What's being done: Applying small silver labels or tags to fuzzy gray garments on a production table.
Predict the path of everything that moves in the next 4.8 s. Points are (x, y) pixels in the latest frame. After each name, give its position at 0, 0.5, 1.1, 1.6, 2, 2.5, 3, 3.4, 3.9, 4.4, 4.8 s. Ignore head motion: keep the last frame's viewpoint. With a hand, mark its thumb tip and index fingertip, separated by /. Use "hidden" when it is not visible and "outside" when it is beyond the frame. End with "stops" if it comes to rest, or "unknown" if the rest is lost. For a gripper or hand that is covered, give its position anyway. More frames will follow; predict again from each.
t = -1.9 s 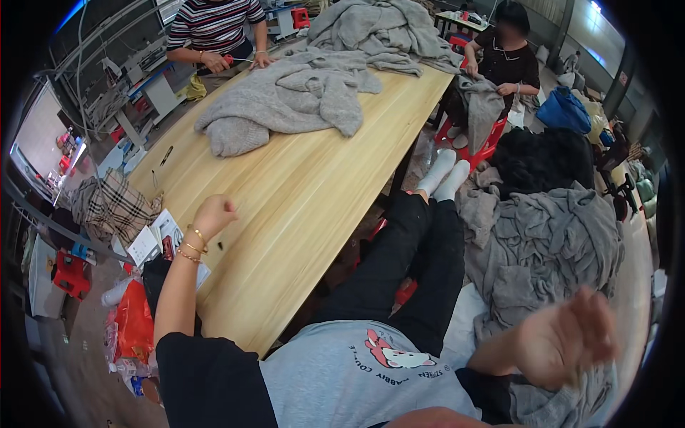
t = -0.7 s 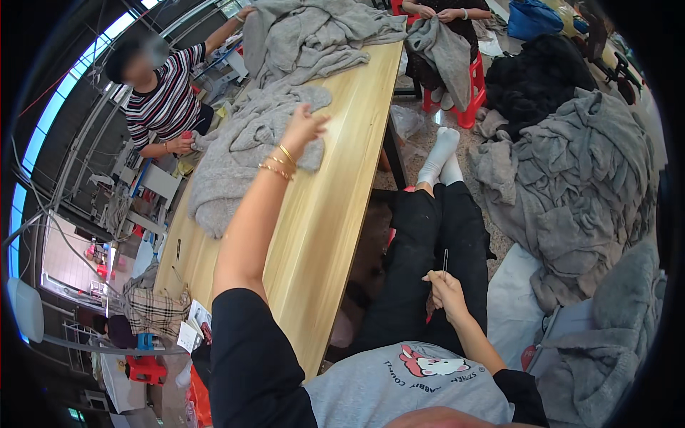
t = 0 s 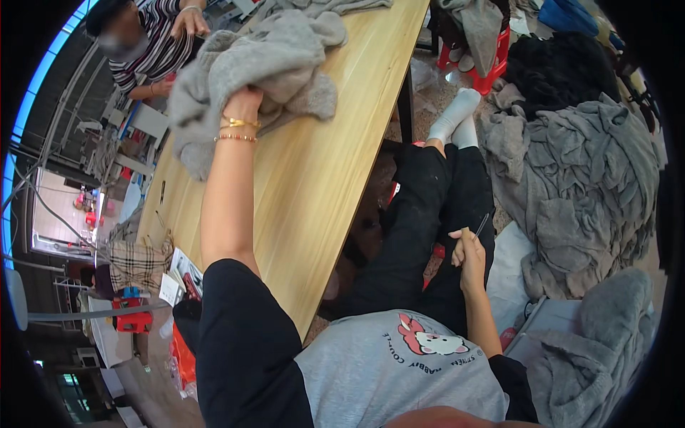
fuzzy gray cardigan: (268, 62) (319, 178) (335, 185) (344, 172) (332, 178) (354, 174) (483, 186) (486, 199) (449, 238) (458, 243) (447, 244)
metal wire loop tool with black tip: (481, 228) (453, 224) (293, 281) (288, 280) stops
left hand: (250, 62)/(252, 51) (302, 214)/(311, 210) (261, 167)/(261, 168) (266, 191)/(265, 186) (293, 196)/(298, 187) (351, 121)/(372, 121) (374, 54)/(378, 46) (460, 40)/(461, 43) (450, 247)/(459, 232) (436, 248)/(442, 233) (414, 242)/(422, 242)
right hand: (467, 229)/(452, 236) (441, 228)/(428, 229) (308, 290)/(303, 278) (305, 271)/(287, 258) (316, 193)/(314, 170) (407, 186)/(376, 143) unknown

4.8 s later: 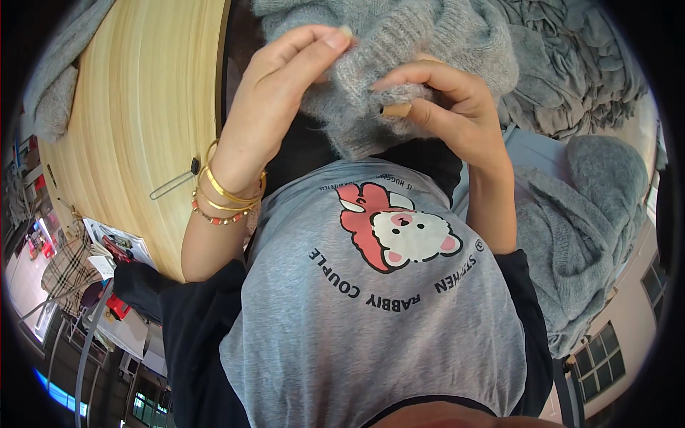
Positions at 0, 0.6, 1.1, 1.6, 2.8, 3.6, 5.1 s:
fuzzy gray cardigan: (391, 56) (391, 36) (407, 33) (404, 35) (389, 36) (393, 46) (396, 55)
left hand: (336, 43)/(352, 44) (351, 39)/(368, 42) (381, 68)/(385, 58) (399, 78)/(403, 66) (380, 105)/(395, 77) (367, 117)/(388, 98) (370, 120)/(395, 103)
right hand: (400, 106)/(380, 83) (404, 104)/(381, 82) (419, 110)/(413, 98) (425, 121)/(424, 90) (426, 112)/(419, 75) (424, 122)/(426, 91) (411, 133)/(423, 109)

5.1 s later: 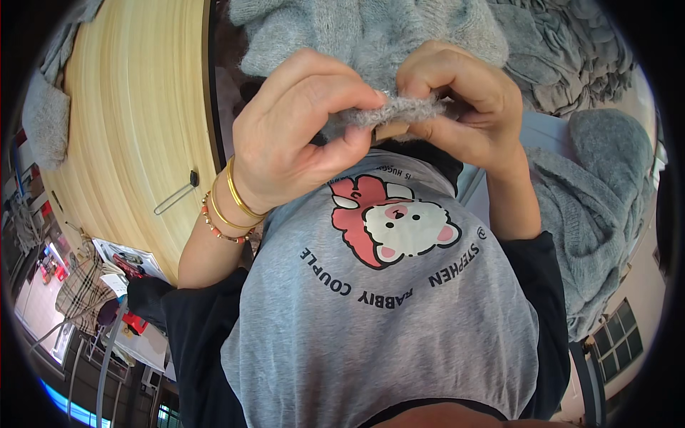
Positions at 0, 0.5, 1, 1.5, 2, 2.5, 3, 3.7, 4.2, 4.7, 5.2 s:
fuzzy gray cardigan: (375, 45) (388, 42) (377, 42) (416, 38) (399, 38) (404, 24) (438, 32) (436, 22) (427, 29) (425, 26) (404, 33)
left hand: (357, 115)/(378, 94) (393, 81)/(388, 58) (307, 29)/(309, 29) (402, 31)/(399, 12) (395, 14)/(387, 14) (370, 1)/outside (440, 7)/outside (451, 51)/(462, 29) (440, 101)/(447, 33) (409, 73)/(416, 21) (405, 64)/(414, 24)
right hand: (401, 124)/(410, 97) (479, 35)/(477, 2) (480, 82)/(473, 73) (509, 86)/(498, 44) (414, 49)/(414, 42) (420, 48)/(415, 43) (507, 74)/(509, 50) (489, 86)/(506, 75) (488, 114)/(497, 78) (474, 74)/(483, 59) (460, 61)/(455, 26)

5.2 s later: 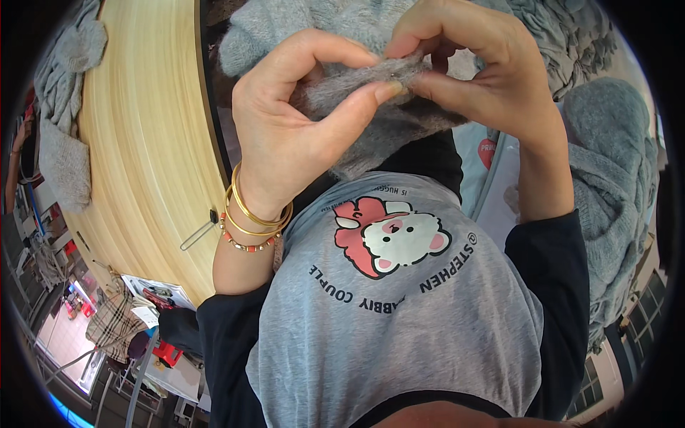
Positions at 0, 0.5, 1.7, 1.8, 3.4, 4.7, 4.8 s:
fuzzy gray cardigan: (359, 70) (371, 86) (373, 71) (374, 72) (363, 61) (363, 73) (362, 72)
left hand: (369, 96)/(365, 59) (369, 112)/(372, 86) (379, 129)/(380, 106) (376, 130)/(379, 105) (369, 96)/(380, 87) (301, 44)/(316, 47) (292, 38)/(311, 39)
right hand: (414, 81)/(399, 51) (417, 105)/(420, 82) (436, 121)/(435, 112) (436, 121)/(435, 112) (422, 98)/(423, 91) (442, 93)/(431, 74) (441, 101)/(430, 83)

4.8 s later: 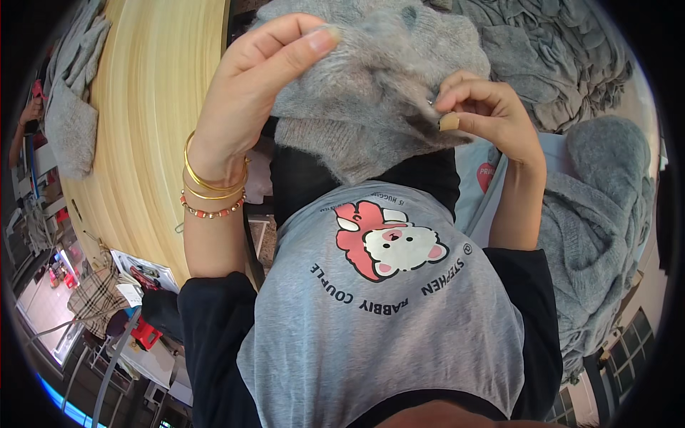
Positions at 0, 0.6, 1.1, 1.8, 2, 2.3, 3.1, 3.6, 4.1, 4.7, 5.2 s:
fuzzy gray cardigan: (380, 83) (372, 85) (360, 86) (368, 96) (352, 77) (343, 77) (362, 96) (393, 99) stops
metal wire loop tool with black tip: (180, 228) hidden hidden (197, 209) (182, 220) (108, 249) hidden hidden hidden hidden hidden
black thread snips: hidden hidden hidden hidden (142, 277) (142, 277) (123, 246) (112, 225) (416, 169) (450, 133) (428, 120)
left hand: (323, 42)/(339, 46) (285, 29)/(291, 22) (259, 62)/(255, 54) (199, 212)/(191, 207) (194, 208)/(187, 209) (128, 242)/(128, 244) (142, 266)/(144, 274) (112, 228)/(114, 241) (406, 181)/(402, 167) (360, 98)/(354, 87) (336, 103)/(329, 102)
right hand: (449, 121)/(441, 103) (408, 108)/(420, 74) (426, 95)/(430, 72) (456, 102)/(472, 73) (456, 94)/(469, 67) (457, 71)/(464, 41) (452, 82)/(461, 55) (445, 123)/(442, 92) (401, 187)/(385, 136) (432, 140)/(424, 123) (409, 133)/(399, 109)

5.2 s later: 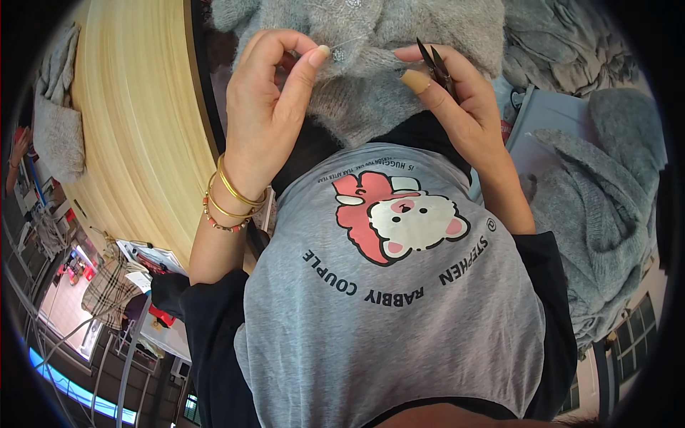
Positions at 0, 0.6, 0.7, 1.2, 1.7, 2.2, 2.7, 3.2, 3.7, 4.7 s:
black thread snips: (438, 70) (481, 69) (474, 66) (469, 31) (469, 24) (471, 23) (470, 23) (454, 10) (436, 46) (433, 47)
left hand: (320, 54)/(312, 54) (376, 62)/(394, 43) (376, 56)/(399, 39) (371, 50)/(399, 45) (380, 45)/(393, 39) (391, 45)/(393, 38) (389, 54)/(397, 49) (384, 32)/(384, 26) (380, 19)/(383, 21) (386, 22)/(389, 25)
right hand: (415, 85)/(400, 57) (457, 72)/(453, 44) (451, 70)/(446, 42) (445, 37)/(445, 24) (441, 23)/(445, 12) (442, 24)/(444, 13) (441, 23)/(444, 14) (445, 34)/(446, 17) (433, 58)/(420, 22) (434, 57)/(416, 36)

